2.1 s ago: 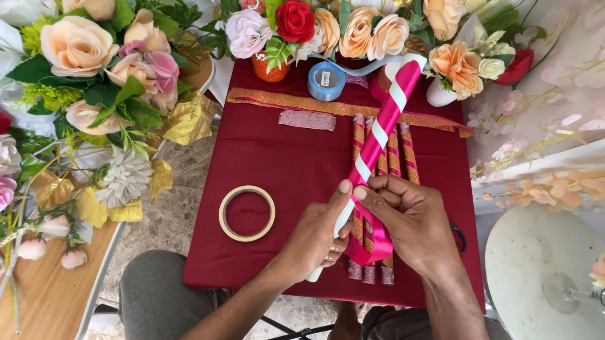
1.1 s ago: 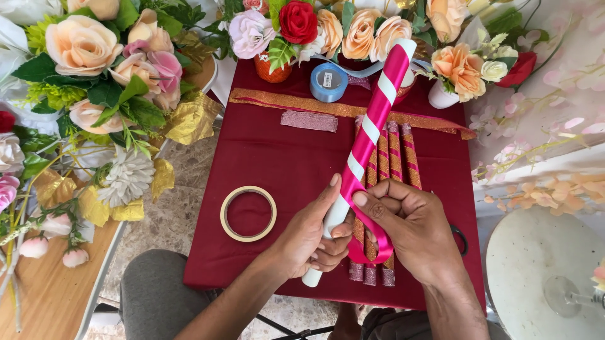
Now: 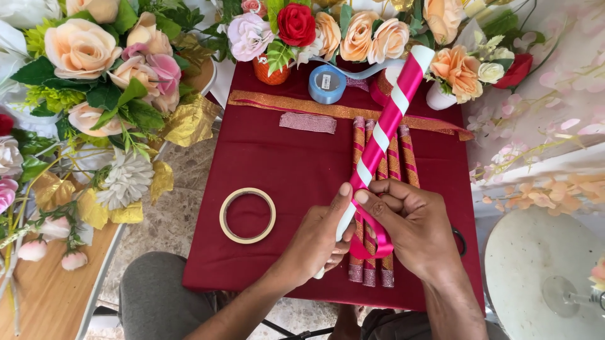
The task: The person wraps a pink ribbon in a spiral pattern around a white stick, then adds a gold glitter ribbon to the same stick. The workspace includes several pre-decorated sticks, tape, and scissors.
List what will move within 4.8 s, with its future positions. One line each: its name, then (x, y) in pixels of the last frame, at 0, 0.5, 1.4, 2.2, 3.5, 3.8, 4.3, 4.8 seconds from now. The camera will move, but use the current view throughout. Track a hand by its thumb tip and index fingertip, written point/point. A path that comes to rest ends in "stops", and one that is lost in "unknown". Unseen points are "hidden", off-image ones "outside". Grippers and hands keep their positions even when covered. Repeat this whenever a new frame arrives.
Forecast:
white stick: (370, 162) (354, 154) (363, 159) (370, 155) (367, 150) (369, 151) (373, 144) (356, 133)
pink satin ribbon: (372, 158) (356, 149) (364, 156) (370, 155) (365, 155) (366, 155) (369, 151) (353, 144)
left hand: (347, 186)/(339, 240) (330, 176)/(327, 228) (336, 182)/(326, 239) (349, 185)/(335, 236) (336, 182)/(325, 239) (337, 185)/(333, 246) (343, 183)/(338, 238) (328, 172)/(325, 225)
right hand: (360, 199)/(356, 194) (356, 202)/(348, 205) (354, 208)/(356, 206) (359, 198)/(354, 191) (354, 208)/(347, 190) (355, 211)/(345, 198) (357, 201)/(354, 188) (351, 199)/(346, 207)

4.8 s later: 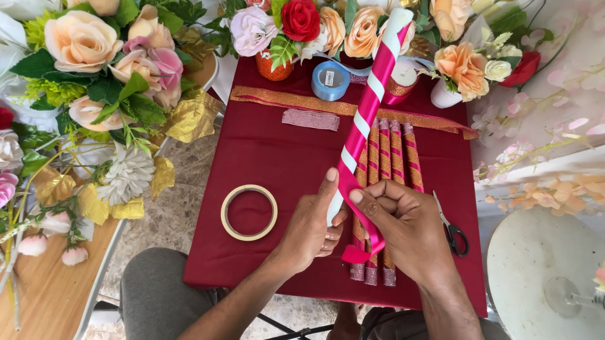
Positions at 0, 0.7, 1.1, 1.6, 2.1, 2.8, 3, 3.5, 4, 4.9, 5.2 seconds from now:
white stick: (360, 130) (366, 135) (371, 139) (373, 142) (374, 140) (363, 129) (366, 128) (378, 130) (381, 133) (361, 120) (362, 120)
pink satin ribbon: (356, 142) (361, 146) (365, 151) (368, 153) (368, 151) (358, 145) (360, 144) (380, 126) (385, 124) (364, 113) (365, 112)
left hand: (331, 170)/(327, 223) (333, 171)/(330, 231) (336, 175)/(330, 235) (340, 177)/(355, 234) (343, 180)/(336, 232) (331, 170)/(326, 226) (332, 172)/(327, 228) (335, 180)/(324, 238) (342, 181)/(353, 236) (330, 173)/(329, 223) (332, 171)/(329, 224)
right hand: (354, 197)/(349, 205) (355, 198)/(349, 206) (356, 203)/(353, 201) (357, 202)/(347, 194) (356, 201)/(352, 187) (354, 199)/(348, 204) (354, 199)/(349, 204) (352, 211)/(341, 193) (358, 197)/(351, 196) (351, 198)/(346, 201) (352, 198)/(347, 202)

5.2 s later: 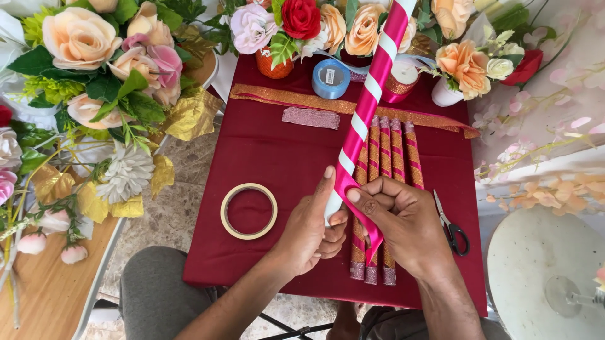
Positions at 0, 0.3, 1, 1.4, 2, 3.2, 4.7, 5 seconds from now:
white stick: (362, 118) (366, 118) (377, 120) (383, 120) (366, 114) (378, 119) (357, 110) (364, 113)
pink satin ribbon: (365, 110) (369, 111) (377, 119) (384, 118) (367, 113) (377, 119) (357, 110) (364, 114)
left hand: (332, 170)/(329, 223) (331, 170)/(328, 224) (335, 175)/(327, 235) (343, 182)/(353, 234) (334, 178)/(333, 226) (334, 177)/(323, 234) (326, 166)/(325, 222) (327, 169)/(326, 227)
right hand: (352, 197)/(347, 201) (353, 197)/(347, 200) (351, 207)/(341, 196) (356, 197)/(350, 190) (351, 201)/(348, 189) (349, 209)/(340, 198) (349, 197)/(346, 202) (351, 202)/(350, 195)

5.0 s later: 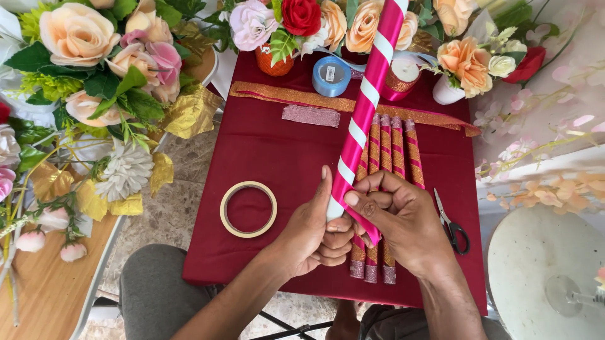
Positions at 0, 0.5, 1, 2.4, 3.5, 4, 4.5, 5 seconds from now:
white stick: (364, 111) (352, 119) (317, 144) (268, 167) (267, 167) (263, 172) (264, 167) (258, 170)
pink satin ribbon: (364, 112) (352, 124) (315, 137) (268, 167) (267, 167) (263, 172) (264, 167) (258, 170)
left hand: (327, 167)/(326, 226) (346, 190)/(360, 253) (349, 226)/(350, 215) (332, 176)/(342, 178) (333, 172)/(338, 174) (333, 179)/(337, 176) (333, 177)/(330, 178) (336, 178)/(336, 178)
right hand: (351, 200)/(350, 194) (353, 215)/(344, 216) (351, 235)/(343, 237) (350, 187)/(354, 178) (350, 185)/(351, 178) (358, 186)/(354, 179) (354, 181)/(348, 182) (357, 183)/(349, 181)

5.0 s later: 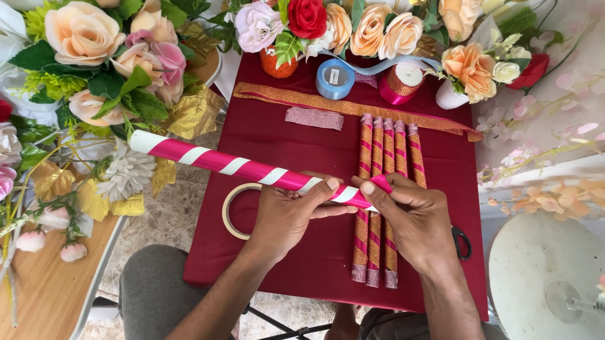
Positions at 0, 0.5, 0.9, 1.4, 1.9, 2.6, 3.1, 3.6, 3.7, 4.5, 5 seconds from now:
white stick: (263, 173) (270, 182) (261, 183) (260, 181) (256, 183) (258, 184) (247, 188) (239, 193) (237, 192) (243, 191) (276, 204)
pink satin ribbon: (263, 173) (270, 182) (261, 183) (260, 181) (256, 183) (258, 184) (249, 188) (244, 194) (242, 193) (247, 192) (270, 203)
left hand: (341, 182)/(341, 181) (349, 183)/(351, 185) (349, 185)/(352, 183) (343, 185)/(347, 183) (348, 190)/(350, 182) (361, 204)/(350, 183) (354, 207)/(343, 192) (354, 215)/(347, 195) (352, 218)/(347, 195) (359, 223)/(357, 200) (359, 240)/(357, 217)
right hand: (362, 187)/(353, 185) (365, 191)/(361, 180) (364, 188)/(358, 179) (365, 186)/(358, 177) (364, 190)/(356, 184) (361, 198)/(354, 187) (372, 198)/(368, 187) (369, 202)/(362, 192) (367, 207)/(362, 195) (367, 218)/(362, 197) (378, 244)/(370, 221)

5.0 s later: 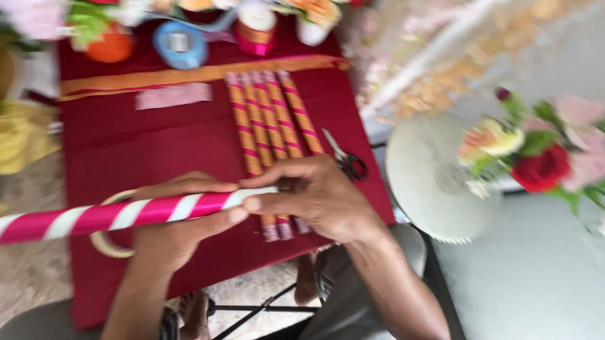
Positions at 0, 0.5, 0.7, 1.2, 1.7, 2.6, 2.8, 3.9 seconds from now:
white stick: (118, 215) (184, 223) (184, 222) (190, 226) (191, 225) (111, 225) (102, 223) (115, 218)
pink satin ribbon: (109, 217) (184, 223) (184, 222) (190, 226) (191, 225) (115, 225) (107, 223) (118, 219)
small piece of tape: hidden hidden (464, 244) (467, 244) (468, 243) (316, 226) (280, 213) (281, 205)
left hand: (245, 211)/(234, 189) (267, 235)/(258, 213) (268, 233)/(258, 212) (269, 234)/(260, 215) (273, 236)/(264, 218) (269, 232)/(261, 209) (262, 223)/(254, 208) (267, 215)/(259, 202)
right hand: (249, 210)/(241, 190) (348, 224)/(346, 205) (467, 253)/(464, 246) (472, 247)/(469, 249) (470, 245)/(469, 248) (323, 232)/(322, 224) (287, 216)/(287, 215) (285, 212)/(287, 209)

